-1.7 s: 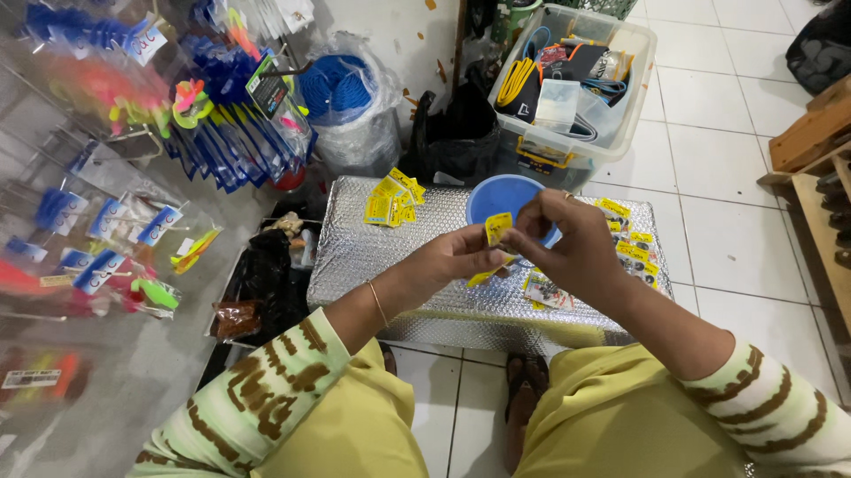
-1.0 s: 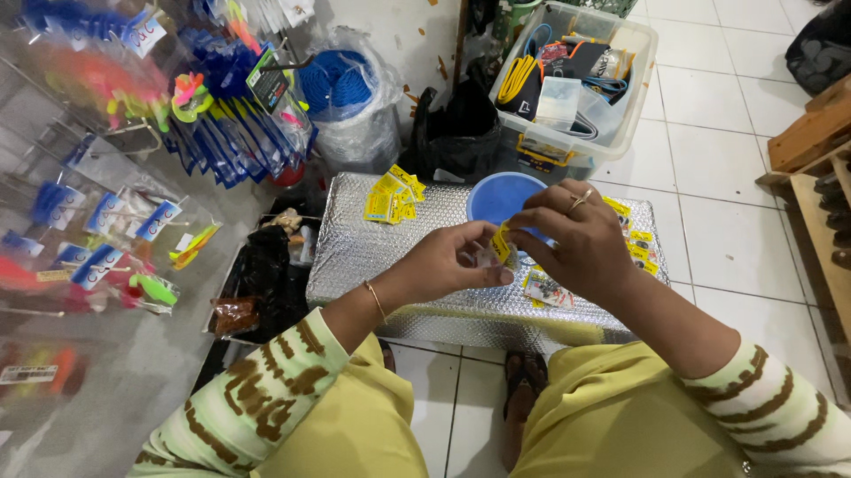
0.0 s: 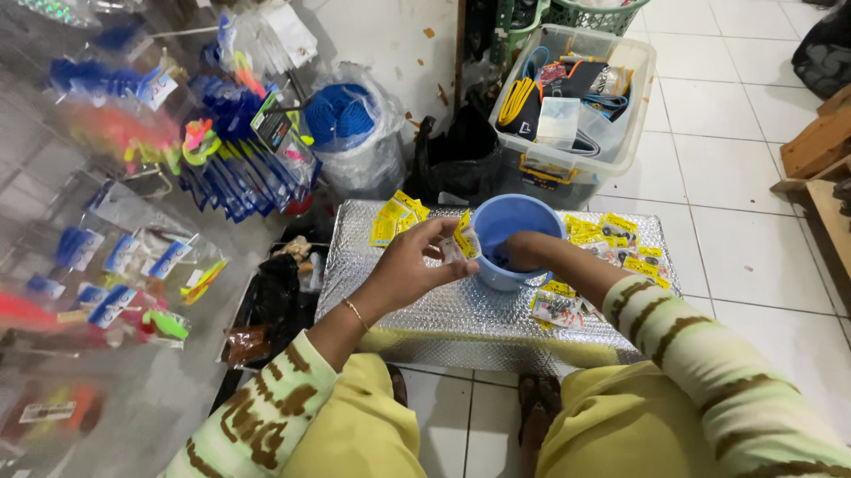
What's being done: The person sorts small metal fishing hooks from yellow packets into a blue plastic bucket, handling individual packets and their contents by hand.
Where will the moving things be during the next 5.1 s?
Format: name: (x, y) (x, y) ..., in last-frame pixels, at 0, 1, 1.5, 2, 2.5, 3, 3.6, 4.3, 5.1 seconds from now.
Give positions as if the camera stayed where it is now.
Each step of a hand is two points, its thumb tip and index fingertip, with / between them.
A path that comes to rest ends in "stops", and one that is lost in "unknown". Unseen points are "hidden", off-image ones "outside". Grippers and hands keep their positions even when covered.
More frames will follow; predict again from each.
clear packet with yellow label: (461, 242) (464, 234) (461, 233) (461, 233) (462, 236) (465, 239) (478, 238) (476, 243) (484, 253)
small dark metal fishing hook: hidden hidden (524, 225) (528, 228) (535, 222) (527, 212) (502, 224) (533, 221) hidden
left hand: (478, 266)/(462, 225) (482, 259)/(467, 221) (478, 259)/(462, 219) (475, 260)/(460, 220) (476, 263)/(462, 221) (476, 266)/(464, 224) (486, 266)/(483, 233) (484, 270)/(479, 234) (489, 281)/(492, 247)
right hand: (506, 267)/(500, 261) (520, 244)/(520, 239) (538, 220)/(533, 216) (534, 230)/(530, 222) (531, 215)/(533, 210) (539, 200)/(537, 206) (512, 213)/(506, 217) (532, 222)/(534, 218) (501, 245)/(491, 233)

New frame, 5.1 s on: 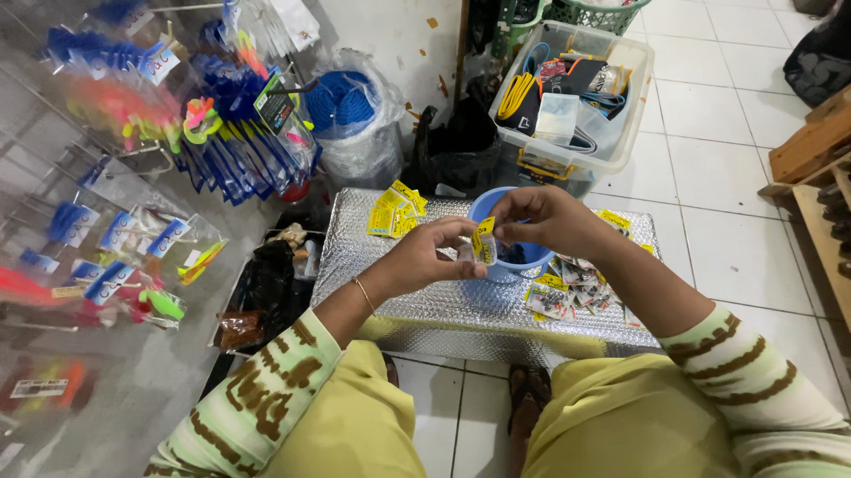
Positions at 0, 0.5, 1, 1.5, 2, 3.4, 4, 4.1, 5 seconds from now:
clear packet with yellow label: (481, 243) (472, 228) (480, 239) (480, 239) (482, 237) (477, 243) (483, 256) (484, 255) (470, 242)
left hand: (485, 270)/(488, 238) (477, 259)/(477, 223) (488, 272)/(488, 227) (491, 271)/(490, 227) (492, 271)/(493, 229) (486, 276)/(483, 222) (491, 286)/(491, 231) (493, 287)/(490, 229) (481, 268)/(477, 208)
right hand: (498, 236)/(488, 224) (537, 253)/(504, 243) (528, 266)/(487, 246) (519, 251)/(489, 234) (515, 238)/(508, 223) (498, 255)/(497, 235) (498, 250)/(493, 232) (500, 245)/(496, 228) (494, 225)/(483, 195)

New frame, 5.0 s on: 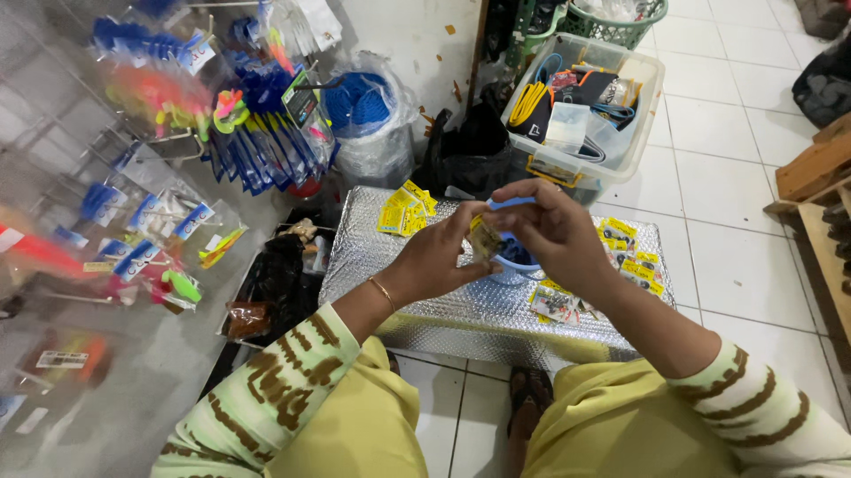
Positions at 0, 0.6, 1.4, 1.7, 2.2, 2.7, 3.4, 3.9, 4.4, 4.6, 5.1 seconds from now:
clear packet with yellow label: (483, 239) (486, 239) (484, 249) (484, 251) (477, 233) (474, 234) (474, 237) (475, 236) (465, 229) stops
left hand: (492, 265)/(491, 207) (500, 269)/(497, 211) (491, 268)/(514, 260) (490, 248)/(501, 272) (481, 229)/(499, 231) (473, 232)/(493, 233) (477, 233)/(495, 229) (478, 234)/(490, 233) (465, 220)/(479, 218) stops
right hand: (507, 223)/(499, 194) (499, 248)/(504, 235) (488, 243)/(492, 229) (495, 247)/(493, 237) (485, 259)/(489, 240) (482, 259)/(474, 257) (481, 263)/(478, 264) (480, 254)/(480, 254) (518, 207)/(521, 200) (515, 231)/(516, 230) (520, 251)/(521, 249)

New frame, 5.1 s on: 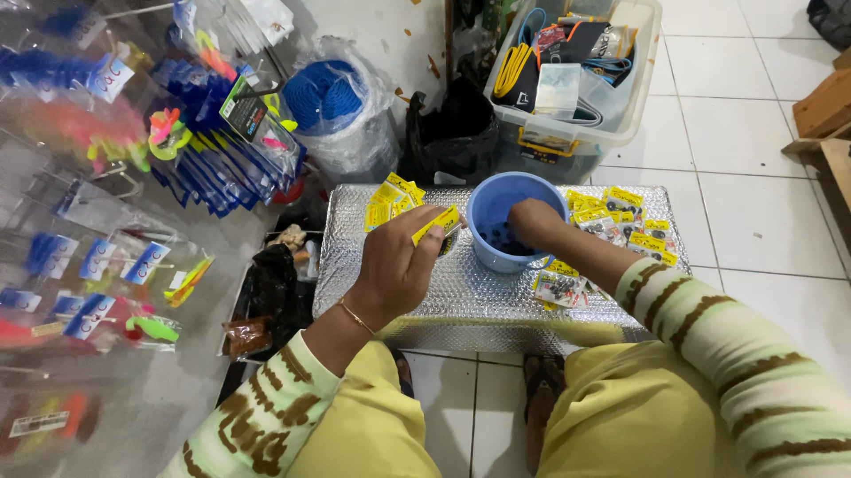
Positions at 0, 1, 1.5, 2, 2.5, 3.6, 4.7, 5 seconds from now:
clear packet with yellow label: (440, 228) (438, 230) (431, 230) (441, 247) (445, 251) (448, 255) (445, 250) (442, 249)
small dark metal fishing hook: hidden (513, 208) (514, 221) (456, 264) hidden hidden hidden hidden
left hand: (437, 222)/(457, 214) (434, 224)/(449, 219) (432, 227)/(447, 219) (439, 243)/(461, 231) (444, 251)/(466, 237) (446, 254)/(471, 243) (448, 245)/(466, 235) (443, 246)/(466, 235)
right hand: (516, 230)/(517, 227) (523, 205)/(524, 205) (520, 230)/(516, 212) (471, 269)/(461, 268) (472, 271)/(453, 279) (456, 280)/(454, 279) (511, 248)/(505, 236) (508, 242)/(510, 241)

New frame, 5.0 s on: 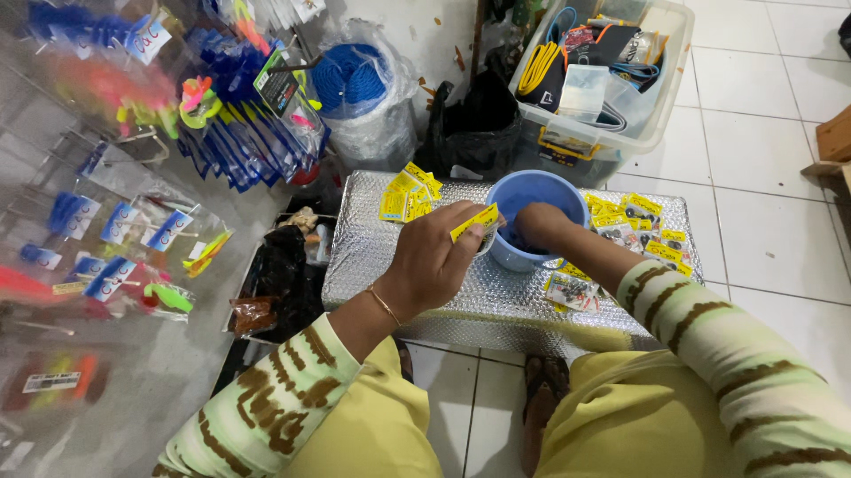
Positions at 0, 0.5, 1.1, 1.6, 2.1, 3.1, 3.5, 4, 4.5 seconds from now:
small dark metal fishing hook: hidden hidden hidden hidden hidden (540, 209) (540, 181) (507, 235) (496, 244)
right hand: (523, 235)/(524, 235) (526, 245)/(527, 242) (527, 215)/(530, 216) (521, 210)/(520, 210) (531, 223)/(517, 202) (549, 214)/(534, 196) (549, 182)/(545, 172) (529, 241)/(516, 232) (512, 251)/(505, 239)

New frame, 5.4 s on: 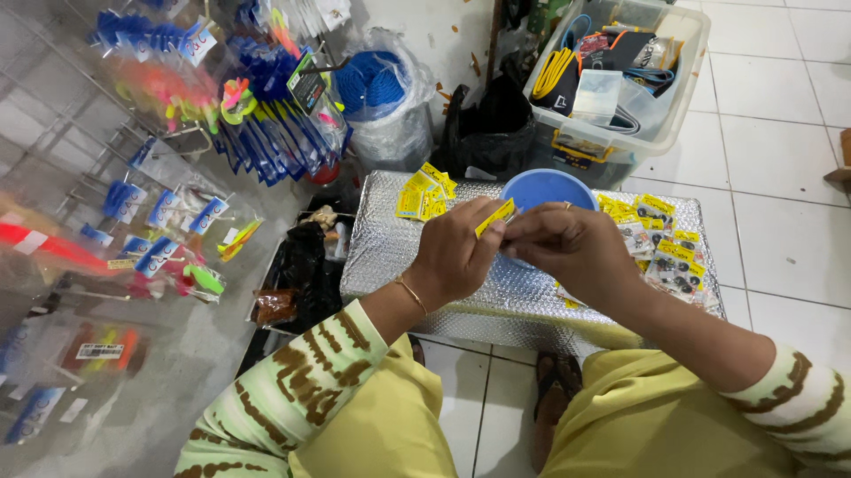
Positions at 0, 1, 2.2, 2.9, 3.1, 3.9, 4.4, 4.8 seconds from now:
clear packet with yellow label: (495, 220) (496, 222) (510, 234) (509, 243) (506, 247) (506, 235) (500, 227) (512, 238)
left hand: (501, 218)/(509, 209) (493, 218)/(515, 216) (524, 229)/(528, 232) (511, 229)/(512, 245) (500, 233)/(502, 248) (503, 229)/(517, 221) (507, 208)/(515, 226) (510, 229)/(509, 225)
right hand: (513, 251)/(506, 235) (506, 250)/(494, 248) (526, 226)/(527, 212) (517, 237)/(518, 226) (511, 239)/(510, 228) (515, 230)/(509, 222) (501, 241)/(500, 234) (520, 242)/(520, 224)

